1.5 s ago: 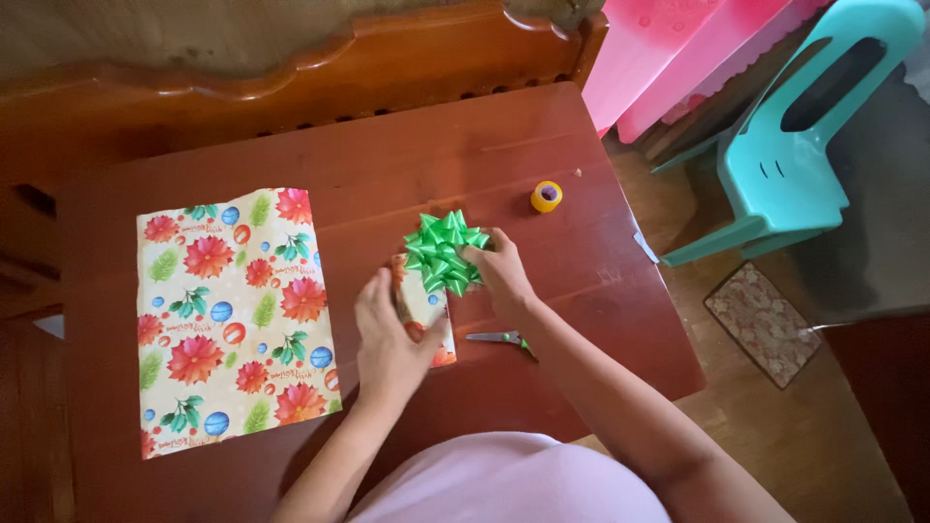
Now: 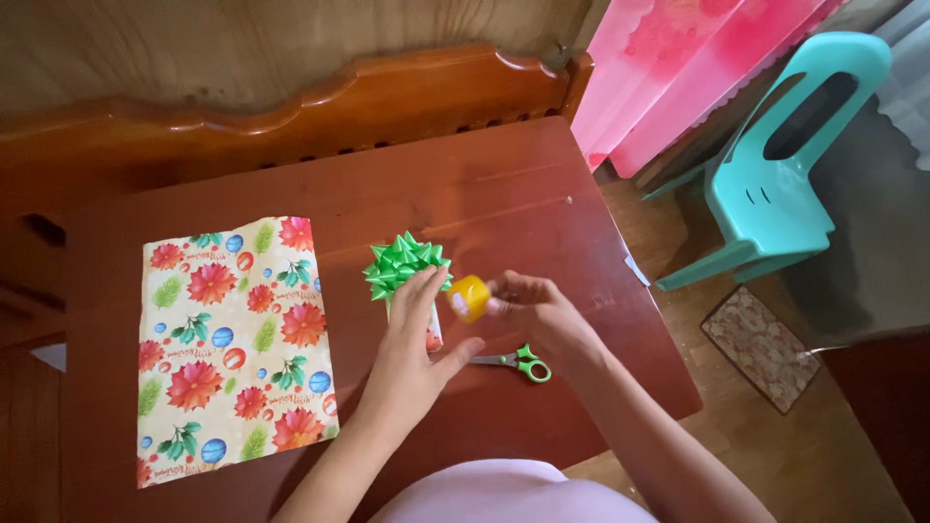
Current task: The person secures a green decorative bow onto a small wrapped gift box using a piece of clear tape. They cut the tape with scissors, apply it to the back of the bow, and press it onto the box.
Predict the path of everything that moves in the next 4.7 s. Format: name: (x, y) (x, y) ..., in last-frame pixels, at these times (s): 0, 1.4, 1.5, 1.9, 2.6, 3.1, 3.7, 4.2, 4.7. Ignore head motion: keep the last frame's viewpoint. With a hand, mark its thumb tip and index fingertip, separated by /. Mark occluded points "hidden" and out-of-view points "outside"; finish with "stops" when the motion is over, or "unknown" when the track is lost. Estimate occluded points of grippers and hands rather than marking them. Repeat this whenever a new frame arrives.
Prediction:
yellow tape roll: (468, 298) (451, 347) (447, 344) (447, 350) (425, 346) (441, 355) (441, 364) (456, 370) (455, 373)
left hand: (477, 344)/(443, 267) (462, 372)/(461, 309) (463, 368)/(460, 302) (466, 373)/(470, 315) (443, 364)/(444, 313) (459, 378)/(465, 316) (469, 380)/(460, 321) (466, 391)/(466, 308) (467, 389)/(458, 328)
right hand: (492, 305)/(485, 301) (482, 332)/(480, 324) (481, 332)/(481, 327) (493, 337)/(480, 329) (501, 308)/(492, 296) (471, 337)/(471, 340) (490, 327)/(493, 329) (497, 321)/(505, 319) (501, 317)/(513, 312)

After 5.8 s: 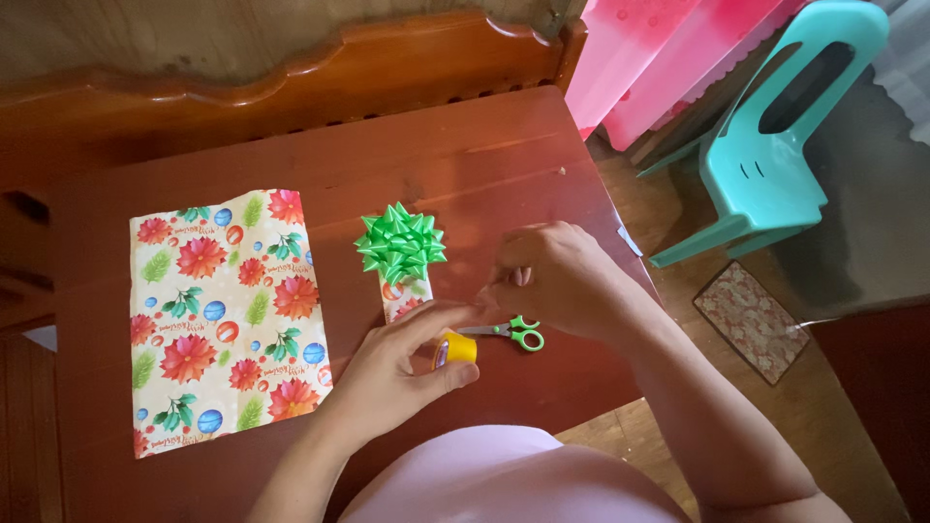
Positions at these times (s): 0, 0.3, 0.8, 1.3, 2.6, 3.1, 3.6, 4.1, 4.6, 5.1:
yellow tape roll: (455, 350) (452, 355) (451, 358) (431, 338) (416, 319) (429, 330) (433, 336) (427, 333) (427, 334) (439, 340)
green-handled scissors: (507, 330) (507, 330) (507, 330) (507, 330) (502, 322) (485, 332) (487, 333) (496, 334) (513, 282) (491, 265)
piece of clear tape: hidden hidden hidden hidden hidden hidden (449, 290) (440, 282) (439, 273) (458, 269)
left hand: (476, 375)/(474, 312) (474, 380)/(480, 312) (469, 387)/(477, 305) (450, 361)/(445, 280) (432, 342)/(423, 261) (443, 353)/(444, 273) (446, 357)/(448, 279) (441, 356)/(442, 272) (444, 360)/(440, 267) (449, 369)/(452, 273)
right hand: (495, 293)/(506, 283) (488, 305)/(495, 291) (493, 303)/(497, 289) (517, 306)/(526, 308) (535, 348)/(507, 327) (529, 352)/(483, 320) (526, 352)/(503, 337) (538, 350)/(506, 331) (536, 297)/(517, 285) (462, 340)/(443, 325)

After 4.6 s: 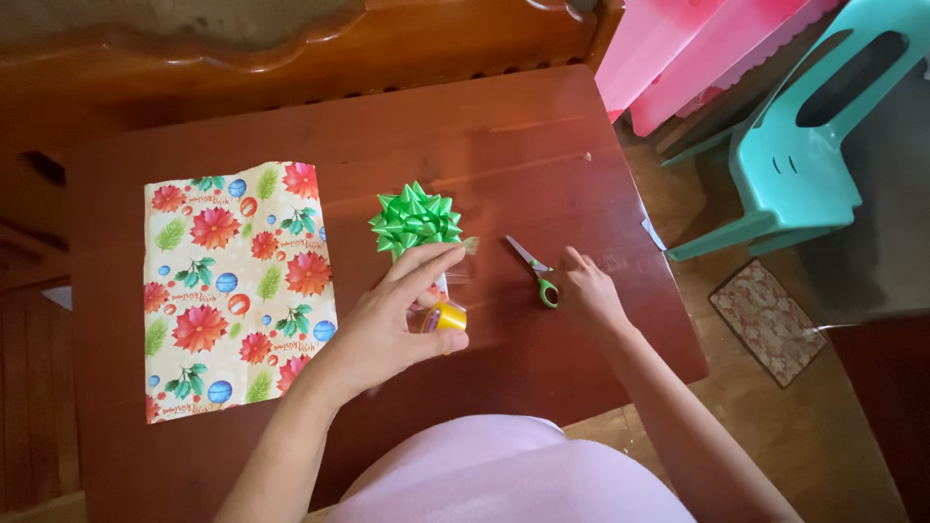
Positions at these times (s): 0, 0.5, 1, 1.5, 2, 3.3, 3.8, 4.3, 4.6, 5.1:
yellow tape roll: (448, 318) (461, 325) (475, 323) (477, 321) (481, 335) (492, 317) (490, 311) (470, 278) (539, 223) (550, 213)
green-handled scissors: (536, 270) (524, 255) stops
piece of clear tape: (464, 257) (483, 254) (477, 234) (496, 246) (516, 260) (529, 243) (517, 248) (454, 202) (436, 209) (437, 202)
left hand: (464, 345)/(464, 250) (469, 355)/(477, 258) (480, 353)/(473, 227) (495, 362)/(491, 238) (498, 380)/(511, 253) (502, 349)/(515, 260) (493, 336)/(507, 263) (487, 321)/(445, 208) (455, 291)/(426, 214) (457, 294)/(429, 204)
right hand: (555, 286)/(535, 272) (482, 326)/(463, 310) (495, 334)/(492, 307) (513, 319)/(505, 304) (503, 330)/(481, 305) (532, 301)/(510, 278) (518, 284)/(495, 279) (494, 297)/(494, 298) (540, 234)/(543, 228) (527, 218)/(524, 195)

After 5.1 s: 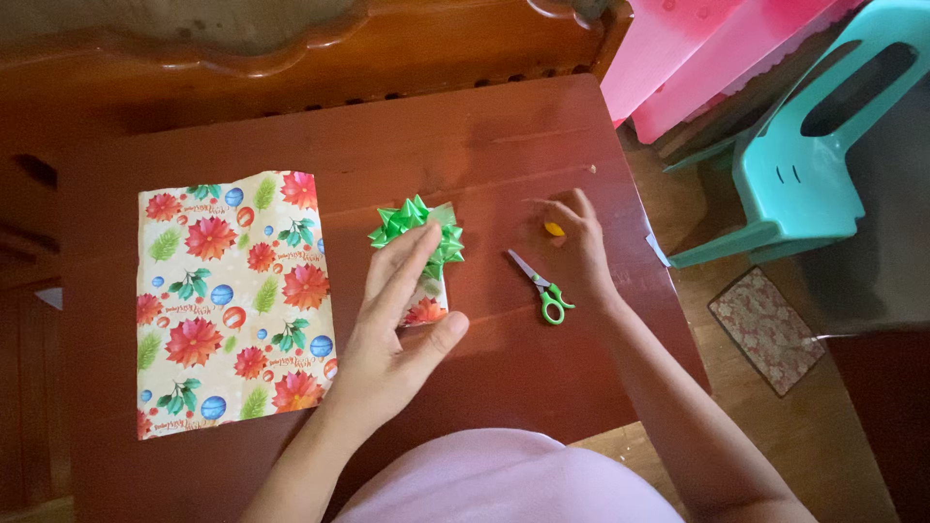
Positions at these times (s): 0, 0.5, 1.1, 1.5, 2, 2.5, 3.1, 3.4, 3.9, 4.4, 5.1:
piece of clear tape: (442, 225) (472, 246) (470, 284) (463, 310) (461, 300) (463, 307) (470, 306) (477, 312) (479, 315) (491, 318) (487, 328)
left hand: (462, 320)/(434, 228) (486, 350)/(467, 249) (447, 302)/(419, 237) (444, 294)/(449, 279) (453, 301)/(446, 261) (451, 296)/(452, 289) (458, 300)/(462, 284) (461, 308)/(466, 294) (466, 322)/(471, 303) (481, 350)/(492, 322) (478, 347)/(480, 330)
right hand: (532, 232)/(529, 208) (493, 294)/(493, 262) (495, 330)/(495, 327) (484, 354)/(484, 345) (497, 353)/(479, 342) (496, 354)/(475, 339) (491, 337)/(494, 335) (498, 322)/(500, 327) (505, 307)/(502, 311) (510, 302)/(503, 309) (513, 308)/(505, 318)

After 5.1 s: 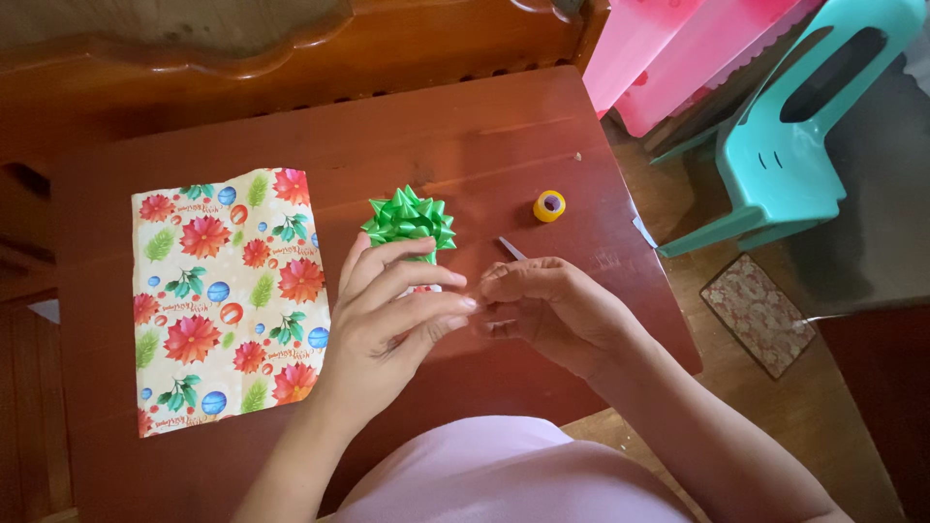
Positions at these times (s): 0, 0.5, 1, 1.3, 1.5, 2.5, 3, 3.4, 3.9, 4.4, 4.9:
piece of clear tape: (474, 302) (470, 302) (464, 291) (436, 267) (455, 266) (470, 281) (483, 284) (488, 295) (482, 292) (478, 303) (468, 291)
left hand: (464, 320)/(466, 302) (462, 321)/(458, 307) (448, 310)/(450, 294) (426, 276)/(426, 262) (437, 280)/(437, 264) (454, 284)/(453, 278) (460, 290)/(461, 284) (477, 315)/(467, 296) (471, 307)/(459, 296) (457, 292)/(456, 295) (443, 283)/(458, 277)
right hand: (499, 284)/(491, 294) (513, 270)/(490, 295) (488, 296)/(482, 300) (491, 293)/(480, 286) (489, 291)/(482, 284) (482, 302)/(481, 284) (489, 307)/(499, 293) (515, 302)/(510, 295) (495, 306)/(499, 294) (481, 317)/(487, 303) (488, 327)/(489, 310)

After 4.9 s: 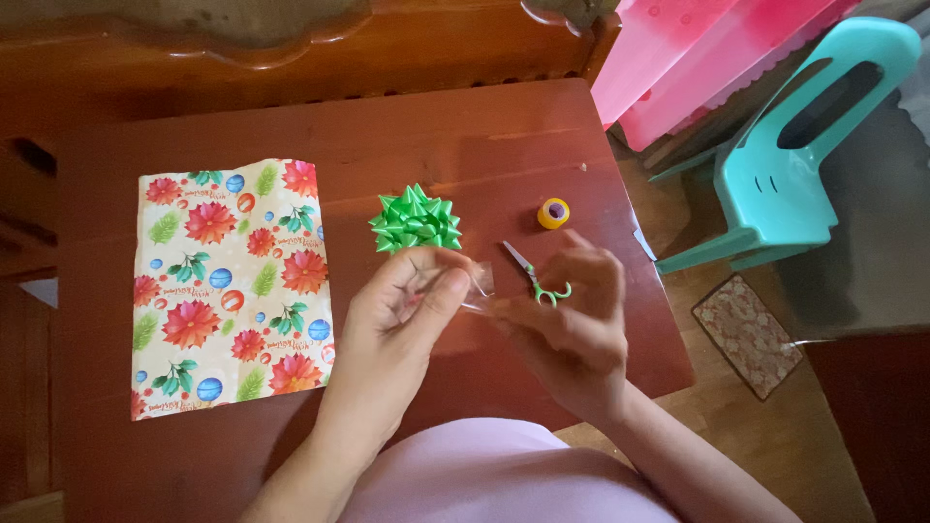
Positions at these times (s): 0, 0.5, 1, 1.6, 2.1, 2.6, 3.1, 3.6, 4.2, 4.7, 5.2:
left hand: (456, 281)/(470, 276) (466, 290)/(474, 271) (472, 305)/(466, 261) (462, 313)/(470, 266) (461, 303)/(481, 272) (468, 296)/(480, 269) (475, 301)/(481, 276) (476, 301)/(474, 276) (469, 299)/(469, 278) (461, 308)/(465, 291) (447, 325)/(471, 311)
right hand: (497, 327)/(501, 310) (511, 346)/(503, 332) (500, 325)/(497, 309) (496, 344)/(481, 320) (502, 338)/(490, 310) (498, 314)/(483, 300) (500, 302)/(479, 300) (502, 288)/(483, 296) (520, 272)/(489, 289) (522, 242)/(473, 298) (504, 267)/(480, 297)

